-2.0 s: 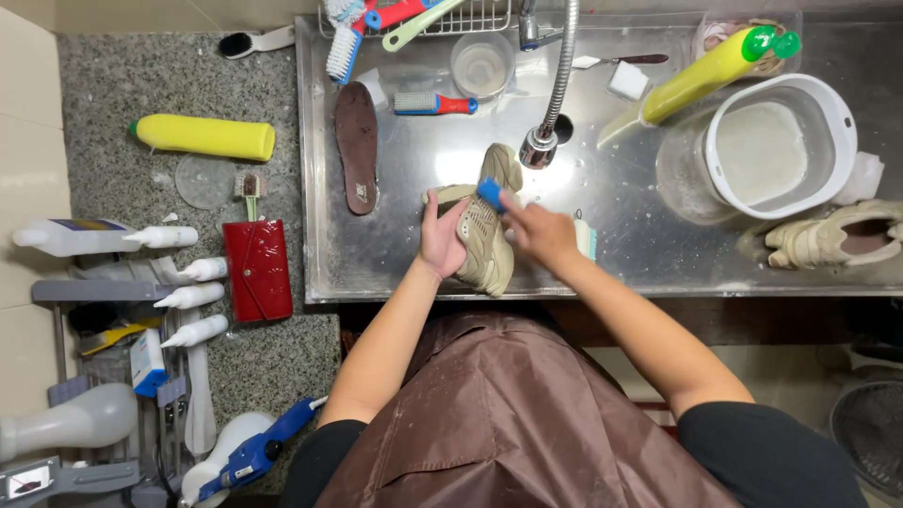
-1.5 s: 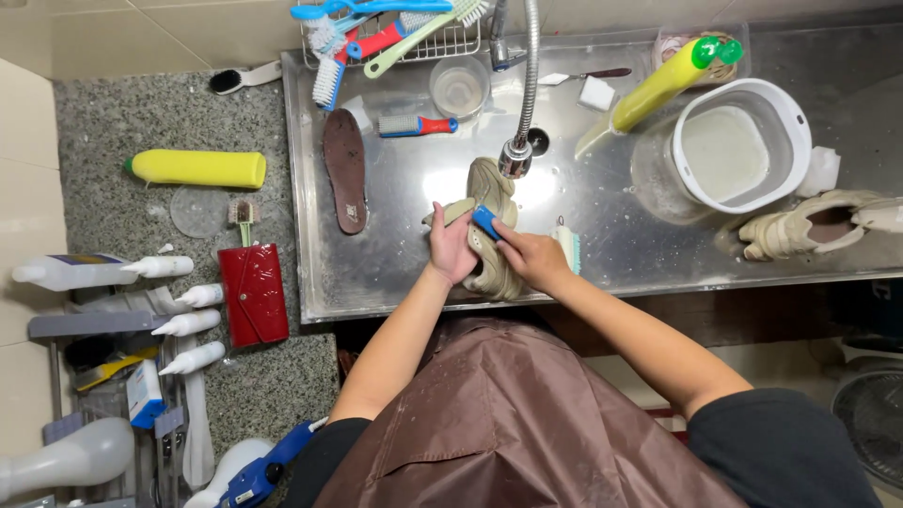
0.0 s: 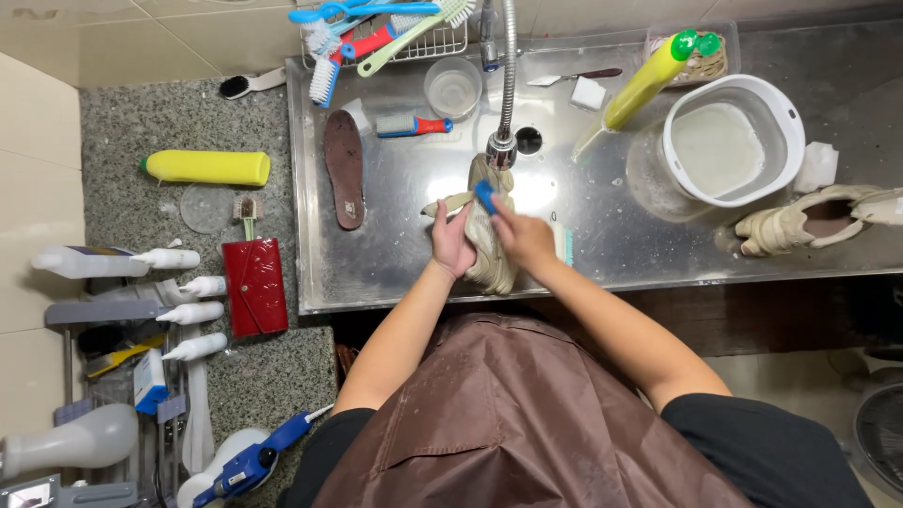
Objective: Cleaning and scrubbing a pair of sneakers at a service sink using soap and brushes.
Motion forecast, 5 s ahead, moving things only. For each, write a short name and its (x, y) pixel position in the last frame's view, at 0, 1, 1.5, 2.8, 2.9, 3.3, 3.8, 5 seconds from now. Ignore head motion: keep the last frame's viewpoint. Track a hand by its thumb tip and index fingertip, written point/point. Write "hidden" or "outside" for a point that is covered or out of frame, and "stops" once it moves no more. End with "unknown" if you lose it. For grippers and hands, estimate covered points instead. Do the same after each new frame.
beige sneaker: (487, 240) (491, 234) (492, 237) (501, 216) (501, 220) (503, 210) (499, 234) (491, 212)
blue and red scrub brush: (494, 207) (494, 219) (504, 216) (495, 245) (507, 241) (497, 233) (518, 222) (514, 243)
left hand: (436, 200)/(485, 194) (439, 199)/(492, 195) (441, 200)/(493, 199) (442, 194)/(502, 194) (442, 197)/(504, 196) (441, 194)/(501, 194) (458, 201)/(502, 200) (475, 209)/(492, 198)
right hand: (493, 228)/(489, 206) (501, 226)/(496, 204) (502, 233)/(499, 210) (504, 258)/(499, 234) (508, 251)/(503, 228) (505, 252)/(500, 228) (510, 241)/(512, 215) (513, 249)/(514, 229)

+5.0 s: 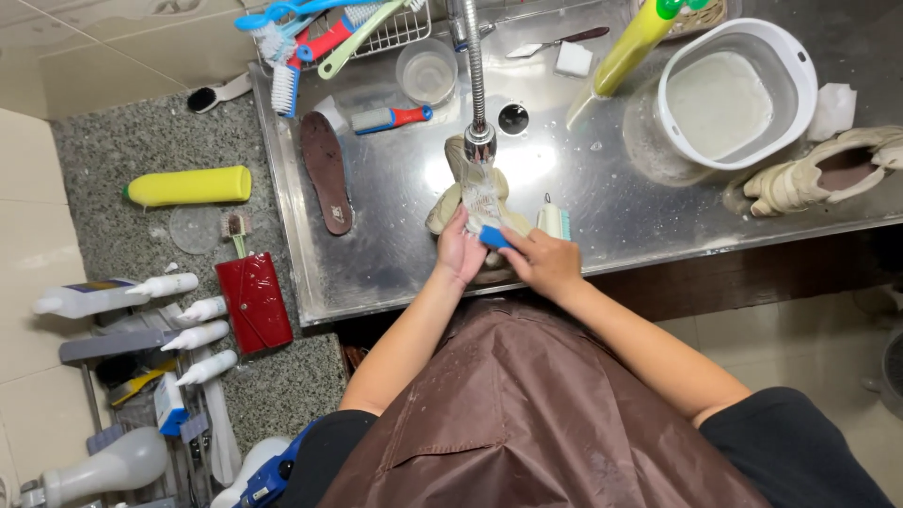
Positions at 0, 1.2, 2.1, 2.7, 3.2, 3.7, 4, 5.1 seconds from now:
beige sneaker: (480, 207) (475, 197) (468, 205) (473, 217) (470, 235) (473, 235) (473, 224) (470, 226)
blue and red scrub brush: (504, 241) (494, 228) (490, 249) (467, 244) (484, 226) (485, 233) (482, 239) (497, 248)
left hand: (463, 206)/(479, 192) (467, 208)/(478, 192) (447, 201)/(459, 191) (463, 265)/(456, 249) (463, 269)/(467, 250) (463, 275)/(468, 247) (444, 233)/(447, 243) (448, 231)/(457, 240)
right hand: (503, 247)/(502, 227) (499, 241)/(500, 221) (490, 255)/(489, 233) (472, 252)/(469, 224) (479, 240)/(475, 217) (480, 249)/(473, 225) (483, 257)/(474, 237) (496, 256)/(492, 231)

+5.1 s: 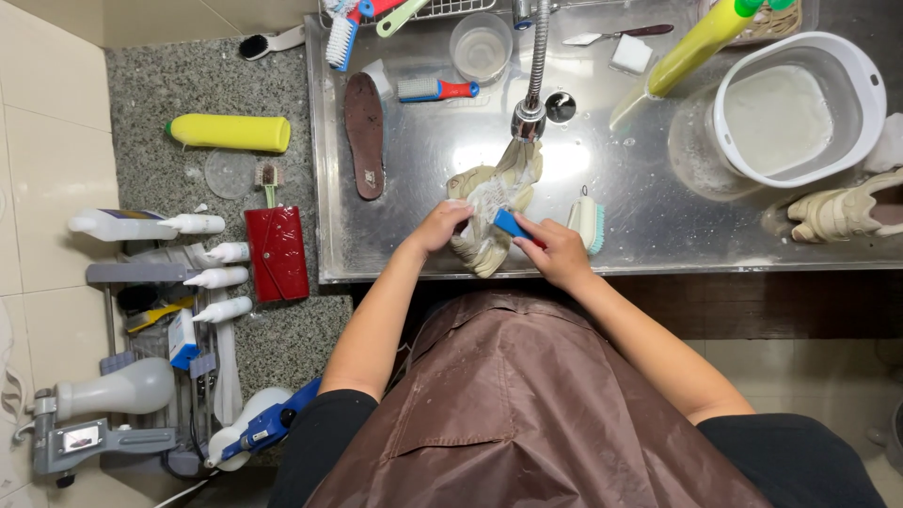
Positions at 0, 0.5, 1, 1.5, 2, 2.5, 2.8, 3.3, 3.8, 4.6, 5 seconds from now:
blue and red scrub brush: (521, 230) (496, 232) (500, 211) (489, 223) (494, 212) (497, 212) (497, 223) (529, 178) (534, 179) (550, 175) (529, 197)
left hand: (471, 208)/(479, 218) (469, 196)/(478, 204) (475, 197)/(488, 203) (482, 200)/(491, 205) (481, 199)/(490, 208) (479, 195)/(492, 206) (481, 197)/(494, 206) (478, 189)/(495, 211) (468, 179)/(490, 209) (481, 177)/(505, 201) (483, 173)/(509, 190)
right hand: (518, 238)/(518, 212) (502, 238)/(491, 219) (518, 221)/(480, 213) (503, 231)/(472, 232) (511, 220)/(483, 216) (508, 227)/(482, 221) (509, 236)/(481, 231) (523, 206)/(501, 196) (524, 198)/(508, 185) (537, 198)/(526, 183) (534, 201)/(532, 180)

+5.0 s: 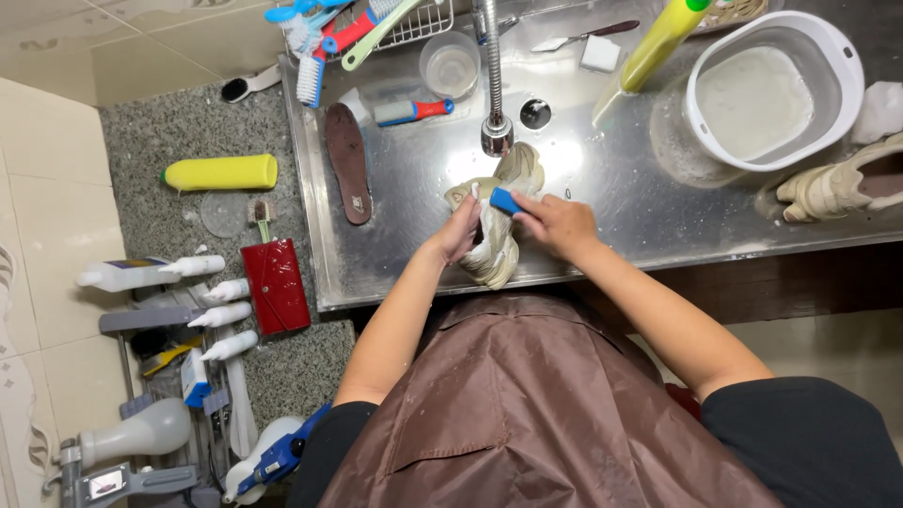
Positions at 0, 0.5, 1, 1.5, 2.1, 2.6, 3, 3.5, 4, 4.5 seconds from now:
beige sneaker: (497, 220) (498, 220) (498, 216) (498, 217) (510, 215) (498, 198) (503, 200) (499, 204) (486, 214) (481, 220)
blue and red scrub brush: (519, 207) (521, 205) (521, 205) (527, 196) (551, 187) (758, 107) (759, 99) (774, 112) (546, 201) (510, 219)
left hand: (473, 189)/(502, 201) (489, 205)/(505, 206) (507, 251)/(504, 209) (509, 254)/(509, 213) (501, 195)/(523, 197) (510, 228)/(511, 212) (484, 201)/(492, 212) (483, 181)/(496, 191) (436, 195)/(491, 189) (470, 209)/(497, 201)
right hand: (524, 211)/(521, 191) (525, 210)/(525, 186) (523, 215)/(527, 190) (523, 216)/(524, 193) (540, 191)/(548, 172) (750, 116)/(771, 86) (759, 112)/(764, 85) (763, 125)/(778, 102) (539, 211)/(543, 185) (506, 231)/(506, 206)

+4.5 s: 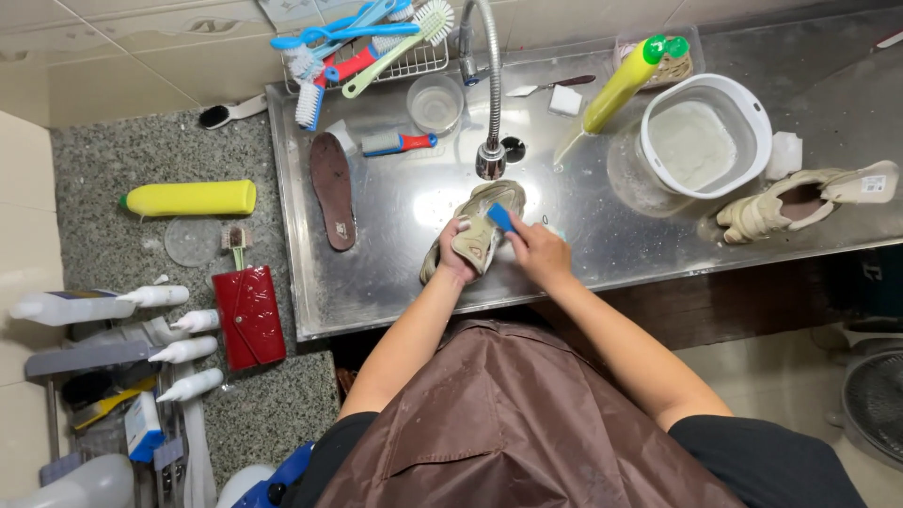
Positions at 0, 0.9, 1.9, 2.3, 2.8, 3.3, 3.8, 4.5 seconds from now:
blue and red scrub brush: (508, 226) (513, 220) (506, 209) (505, 223) (489, 232) (484, 229) (504, 213) (523, 216)
right hand: (504, 237)/(504, 213) (522, 228)/(522, 209) (511, 220)/(512, 199) (497, 225)/(503, 204) (485, 235)/(488, 213) (490, 224)/(487, 205) (516, 214)/(490, 212) (531, 221)/(514, 221)

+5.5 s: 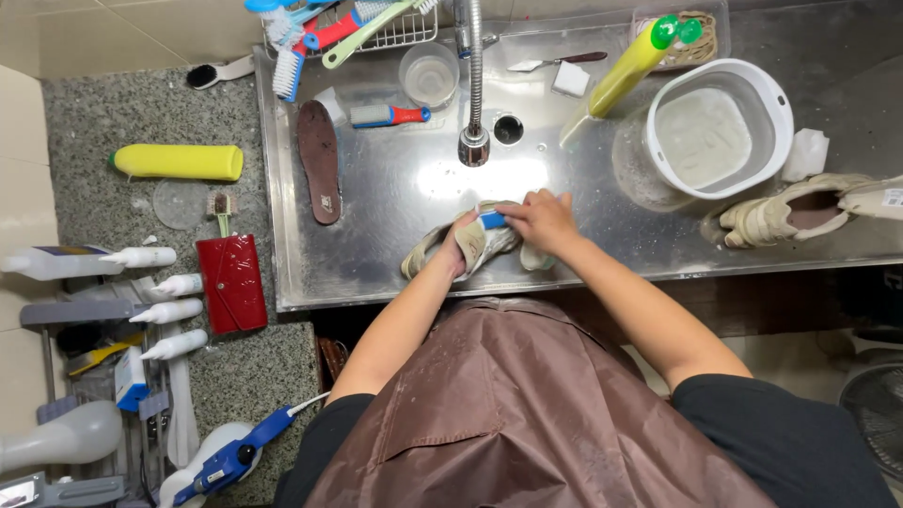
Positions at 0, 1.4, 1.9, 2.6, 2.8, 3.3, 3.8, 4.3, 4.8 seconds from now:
beige sneaker: (471, 243) (472, 228) (465, 231) (430, 234) (421, 232) (426, 227) (429, 229) (439, 226) (467, 225)
blue and red scrub brush: (509, 216) (493, 222) (508, 207) (498, 204) (495, 215) (479, 228) (479, 231) (475, 227) (515, 206)
left hand: (476, 205)/(505, 213) (447, 192)/(493, 198) (444, 195)/(491, 199) (460, 232)/(476, 220) (463, 236)/(481, 235) (462, 244)/(463, 251) (471, 258)/(470, 256) (479, 248)/(486, 243) (459, 208)/(487, 206)
right hand: (517, 219)/(508, 209) (500, 224)/(506, 203) (504, 211)/(513, 192) (493, 213)/(501, 193) (485, 223)/(496, 201) (468, 242)/(471, 219) (473, 238)/(474, 214) (486, 235)/(488, 210) (510, 217)/(515, 196)

